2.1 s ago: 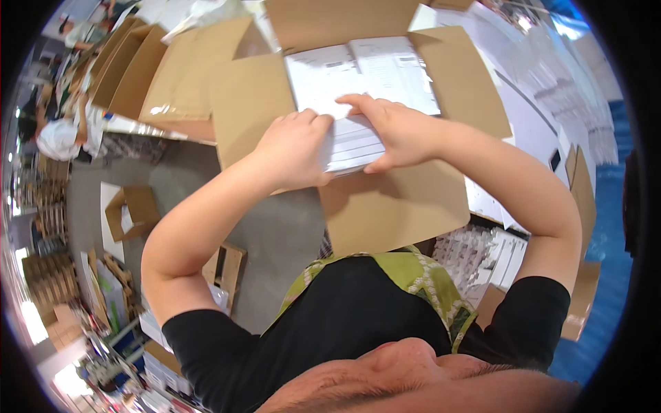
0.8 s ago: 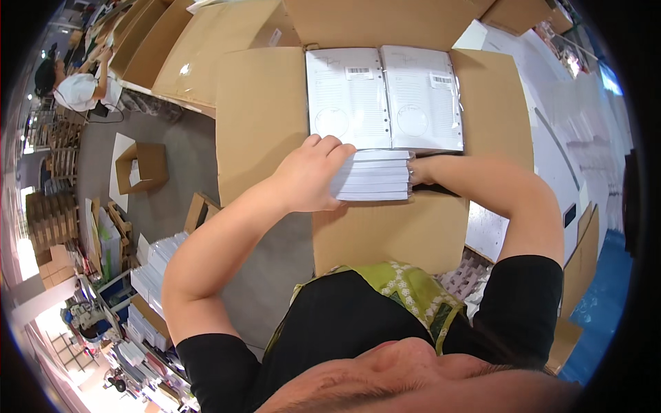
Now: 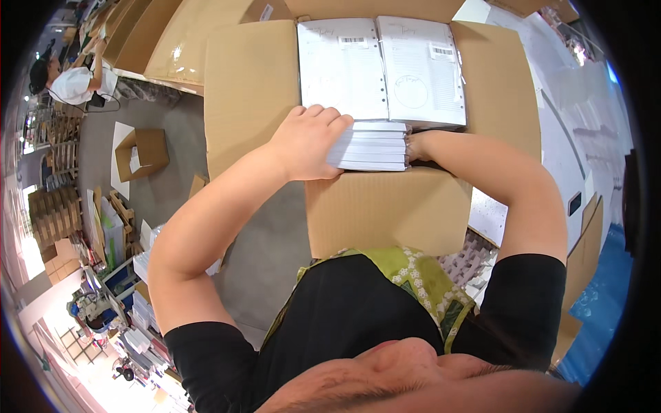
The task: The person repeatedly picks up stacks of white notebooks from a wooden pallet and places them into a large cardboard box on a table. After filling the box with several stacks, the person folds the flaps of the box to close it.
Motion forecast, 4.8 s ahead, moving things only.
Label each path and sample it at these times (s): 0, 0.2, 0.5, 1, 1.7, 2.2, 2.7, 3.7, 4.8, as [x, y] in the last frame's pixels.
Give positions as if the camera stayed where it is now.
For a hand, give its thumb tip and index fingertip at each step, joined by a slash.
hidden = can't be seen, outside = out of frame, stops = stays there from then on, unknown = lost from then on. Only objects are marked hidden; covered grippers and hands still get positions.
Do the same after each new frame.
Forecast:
stack of wrapped white notebooks: [362, 147] [360, 146] [355, 150] [353, 148] [341, 141] stops
left hand: [333, 167]/[347, 122] [333, 172]/[342, 122] [341, 183]/[328, 132] [337, 178]/[332, 129] [300, 151]/[325, 114] [347, 220]/[339, 177] [335, 194]/[284, 157] [265, 267]/[238, 241] [193, 294]/[200, 287]
right hand: [411, 154]/[393, 157] [416, 155]/[397, 158] [407, 160]/[396, 157] [402, 162]/[393, 159] [406, 158]/[393, 138] [394, 167]/[378, 161] [390, 167]/[383, 164] [374, 169]/[379, 152] [163, 246]/[169, 240]

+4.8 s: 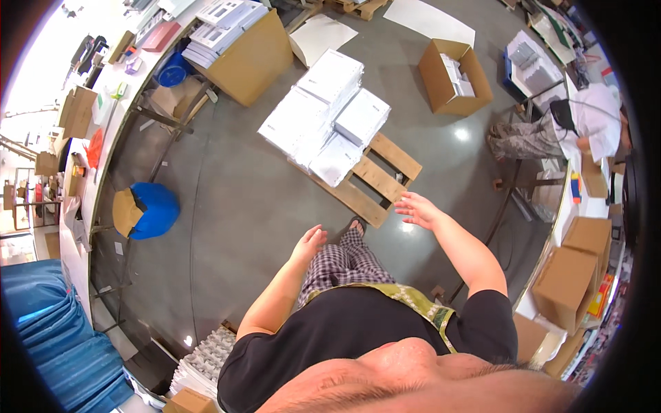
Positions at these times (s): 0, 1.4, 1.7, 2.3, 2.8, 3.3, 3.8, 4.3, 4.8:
stack of wrapped white notebooks: [362, 116] [365, 131] [395, 140] [432, 262] outside outside outside outside outside
left hand: [318, 230]/[320, 226] [340, 148]/[352, 154] [353, 164]/[370, 158] [415, 242]/[453, 242] [381, 374]/[400, 377] outside outside outside outside
right hand: [404, 197]/[402, 193] [382, 138]/[397, 130] [395, 166]/[414, 157] [396, 327]/[486, 308] outside outside outside outside outside

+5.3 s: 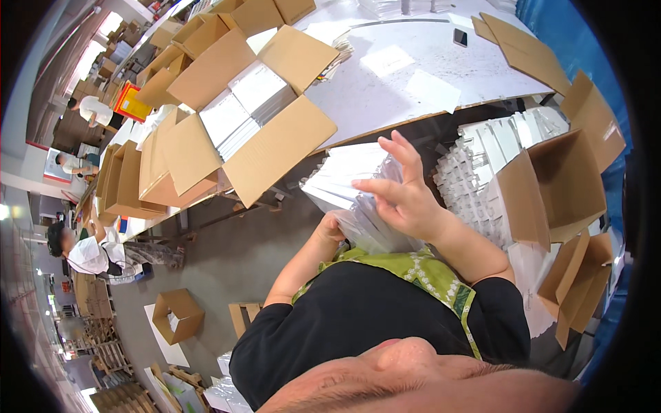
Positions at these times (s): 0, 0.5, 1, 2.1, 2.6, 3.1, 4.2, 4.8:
stack of wrapped white notebooks: [359, 194] [359, 161] [401, 150] [376, 101] [363, 99] [362, 97] [391, 88] [371, 66]
left hand: [332, 222]/[364, 178] [330, 190]/[361, 168] [373, 145]/[381, 145] [373, 118]/[363, 104] [372, 117]/[357, 108] [363, 115]/[340, 105] [388, 102]/[376, 90] [376, 91]/[359, 73]
right hand: [378, 197]/[361, 185] [374, 173]/[393, 112] [425, 137]/[436, 125] [396, 108]/[385, 82] [383, 109]/[377, 101] [380, 109]/[372, 103] [405, 89]/[394, 76] [394, 66]/[378, 45]

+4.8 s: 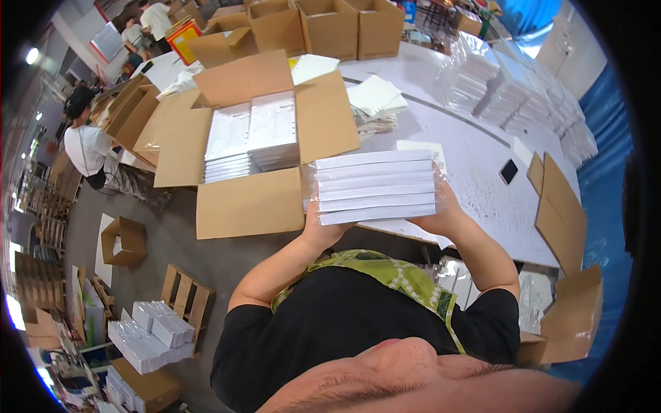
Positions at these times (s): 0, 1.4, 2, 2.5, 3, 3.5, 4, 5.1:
stack of wrapped white notebooks: [375, 188] [266, 115] [276, 125] [284, 126] [284, 144] [281, 141] [281, 151] [285, 163]
left hand: [363, 215]/[358, 188] [249, 129]/[241, 106] [261, 129]/[254, 122] [270, 152]/[253, 127] [260, 169]/[243, 126] [258, 163]/[252, 125] [266, 173]/[261, 137] [262, 179]/[265, 152]
right hand: [397, 204]/[398, 172] [276, 129]/[275, 101] [288, 128]/[291, 113] [295, 147]/[296, 121] [303, 170]/[306, 132] [298, 153]/[284, 106] [302, 160]/[294, 133] [308, 170]/[294, 147]

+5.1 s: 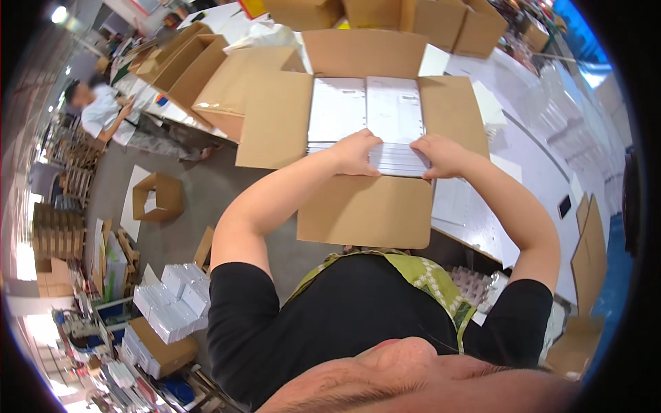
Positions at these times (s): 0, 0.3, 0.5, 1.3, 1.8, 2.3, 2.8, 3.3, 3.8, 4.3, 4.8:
single wrapped white notebook: [450, 201] [450, 201] [450, 201] [450, 201] [450, 201] [450, 201] [444, 193] [545, 121] [351, 101] [345, 101] [357, 107]
left hand: [375, 175]/[379, 143] [374, 172]/[378, 146] [373, 176]/[383, 162] [369, 181]/[376, 176] [368, 175]/[370, 175] [352, 169]/[359, 148] [325, 260]/[324, 239] [325, 266]/[323, 245] [241, 312]/[232, 298] [226, 312]/[219, 299] [196, 277]/[192, 263]
right hand: [426, 177]/[414, 147] [424, 176]/[413, 150] [425, 183]/[414, 162] [426, 191]/[417, 177] [426, 189]/[421, 176] [451, 156]/[451, 144] [447, 201]/[463, 201] [540, 158]/[553, 151] [367, 102]/[376, 99] [338, 113]/[355, 95] [354, 91]/[376, 78]

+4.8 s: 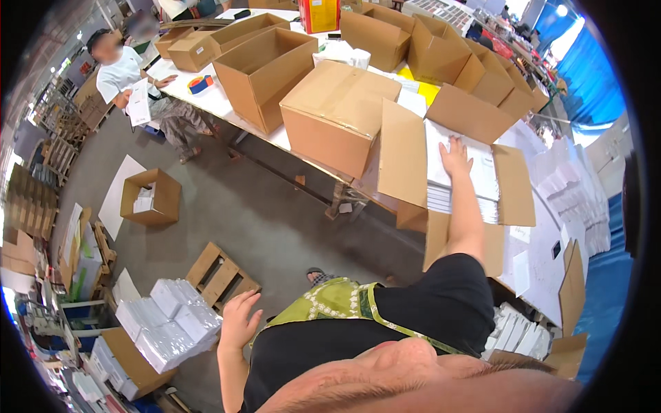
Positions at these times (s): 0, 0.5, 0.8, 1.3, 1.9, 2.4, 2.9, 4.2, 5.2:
single wrapped white notebook: hidden hidden hidden hidden hidden hidden [209, 322] [195, 300] [442, 183]
single wrapped white notebook: hidden hidden hidden hidden hidden [173, 332] [199, 322] [193, 310] [533, 263]
left hand: [262, 314]/[259, 297] [246, 292]/[245, 277] [248, 290]/[248, 274] [257, 284]/[256, 269] [238, 310]/[233, 296] [205, 347]/[206, 342] [212, 335]/[216, 333] [193, 306]/[191, 294] [432, 159]/[423, 138]
right hand: [441, 140]/[455, 132] [431, 139]/[434, 127] [457, 125]/[459, 113] [456, 137]/[465, 127] [397, 79]/[402, 62] [186, 290]/[188, 284] [204, 305]/[205, 293] [201, 292]/[203, 277] [532, 257]/[541, 245]

